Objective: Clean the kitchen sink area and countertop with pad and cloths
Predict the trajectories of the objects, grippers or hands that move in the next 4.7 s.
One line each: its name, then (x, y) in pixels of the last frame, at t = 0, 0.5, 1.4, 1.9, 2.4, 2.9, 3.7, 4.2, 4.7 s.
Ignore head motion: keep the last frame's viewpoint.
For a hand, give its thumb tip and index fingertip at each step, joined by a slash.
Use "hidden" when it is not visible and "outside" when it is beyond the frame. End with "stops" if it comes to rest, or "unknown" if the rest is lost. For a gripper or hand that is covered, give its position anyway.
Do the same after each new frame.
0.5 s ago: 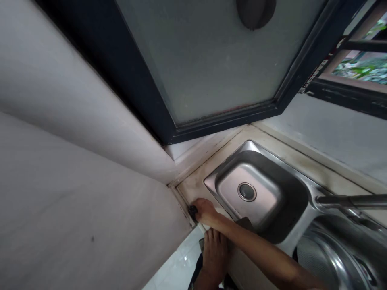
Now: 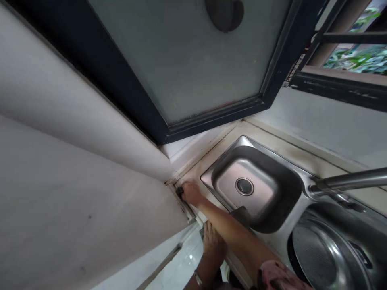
steel wool scouring pad: (180, 191) (196, 210) (196, 209) (191, 206) (179, 190) (185, 182) (194, 171) (178, 186) (179, 192)
left hand: (220, 234)/(219, 225) (229, 234)/(219, 221) (231, 233)/(220, 221) (230, 233)/(220, 219) (224, 237)/(224, 225) (232, 233)/(221, 219) (234, 239)/(223, 221) (228, 233)/(223, 223) (233, 234)/(223, 222)
right hand: (185, 195)/(182, 192) (200, 215)/(195, 211) (198, 212)/(195, 208) (194, 209)/(192, 206) (184, 195)/(182, 193) unknown

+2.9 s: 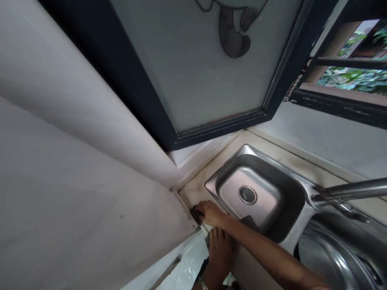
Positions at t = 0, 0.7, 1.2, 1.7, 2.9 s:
steel wool scouring pad: (190, 187) (198, 176) (182, 191) (183, 197) (178, 192)

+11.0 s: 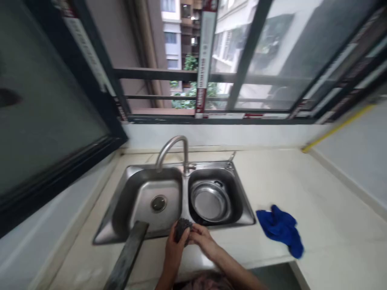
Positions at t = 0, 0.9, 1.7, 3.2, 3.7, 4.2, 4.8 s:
steel wool scouring pad: (183, 230) (247, 187) (252, 177) (252, 177) hidden hidden hidden
blue cloth: (281, 228) (281, 228) (276, 225) (184, 250) (186, 241) (161, 254) (173, 261)
left hand: (187, 229)/(180, 222) (195, 225)/(192, 222) (196, 230)/(193, 227) outside/(131, 272) outside/(139, 259) (140, 275)/(165, 245) unknown
right hand: (187, 235)/(182, 230) (252, 185)/(253, 188) (270, 220)/(276, 215) (181, 249)/(182, 235) (182, 229)/(183, 225) (164, 244)/(166, 232) (176, 257)/(171, 245)

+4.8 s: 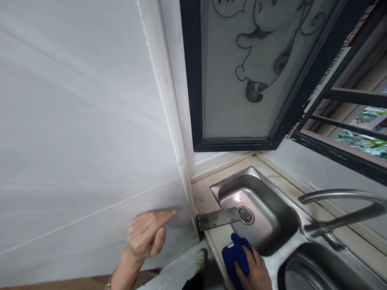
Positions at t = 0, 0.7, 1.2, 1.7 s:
blue cloth: (236, 258) (238, 267) stops
right hand: (239, 260)/(241, 247) (220, 230)/(210, 212) (219, 230)/(210, 217) (223, 236)/(212, 225)

